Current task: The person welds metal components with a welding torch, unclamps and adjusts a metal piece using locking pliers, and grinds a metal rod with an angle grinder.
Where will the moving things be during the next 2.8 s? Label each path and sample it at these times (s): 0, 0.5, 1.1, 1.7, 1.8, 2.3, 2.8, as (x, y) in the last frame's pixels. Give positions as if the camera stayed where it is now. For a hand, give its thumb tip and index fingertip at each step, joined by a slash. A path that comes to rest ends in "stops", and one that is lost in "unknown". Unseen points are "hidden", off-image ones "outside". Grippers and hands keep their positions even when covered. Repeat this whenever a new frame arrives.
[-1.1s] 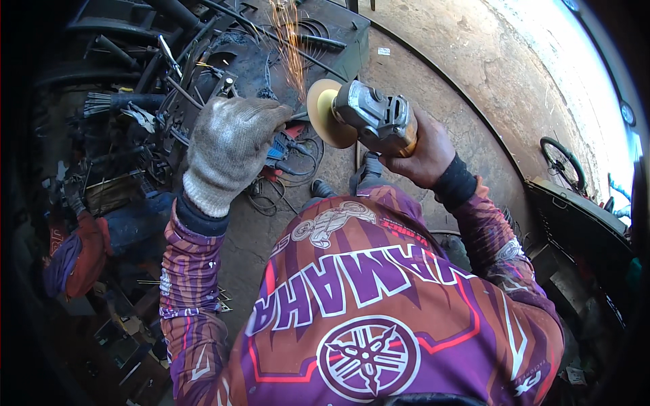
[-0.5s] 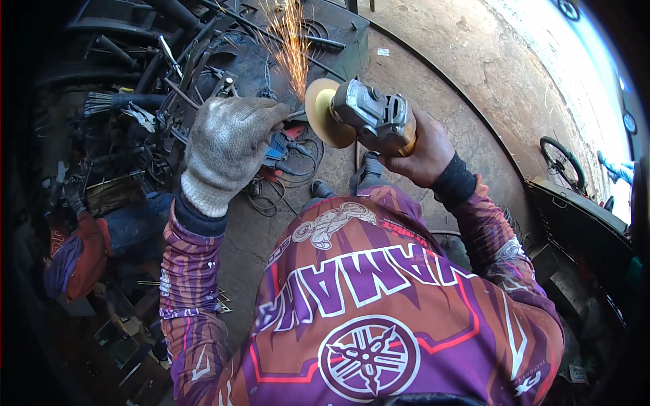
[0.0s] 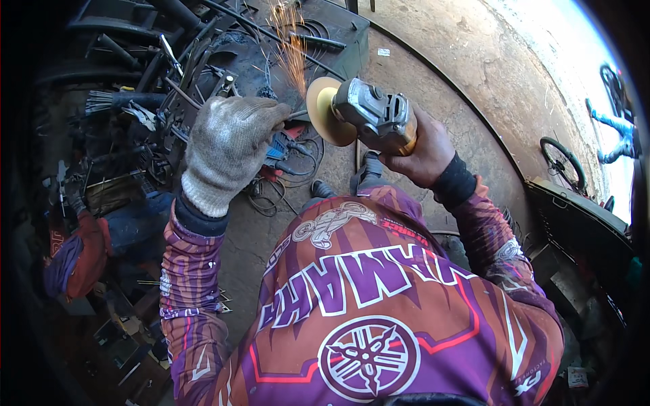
orange angle grinder: (374, 117) (395, 112) (393, 80) (347, 101) (344, 102) (328, 117) (303, 113)
left hand: (267, 126)/(283, 110) (268, 129)/(284, 109) (340, 153)/(344, 148) (336, 161)/(349, 169) (335, 163)/(347, 170) (343, 193)/(334, 184) (341, 165)/(330, 163)
right hand: (385, 156)/(393, 117) (394, 152)/(402, 117) (379, 74)/(386, 65) (350, 78)/(335, 76) (350, 81)/(333, 80) (333, 102)/(318, 105) (294, 129)/(317, 110)

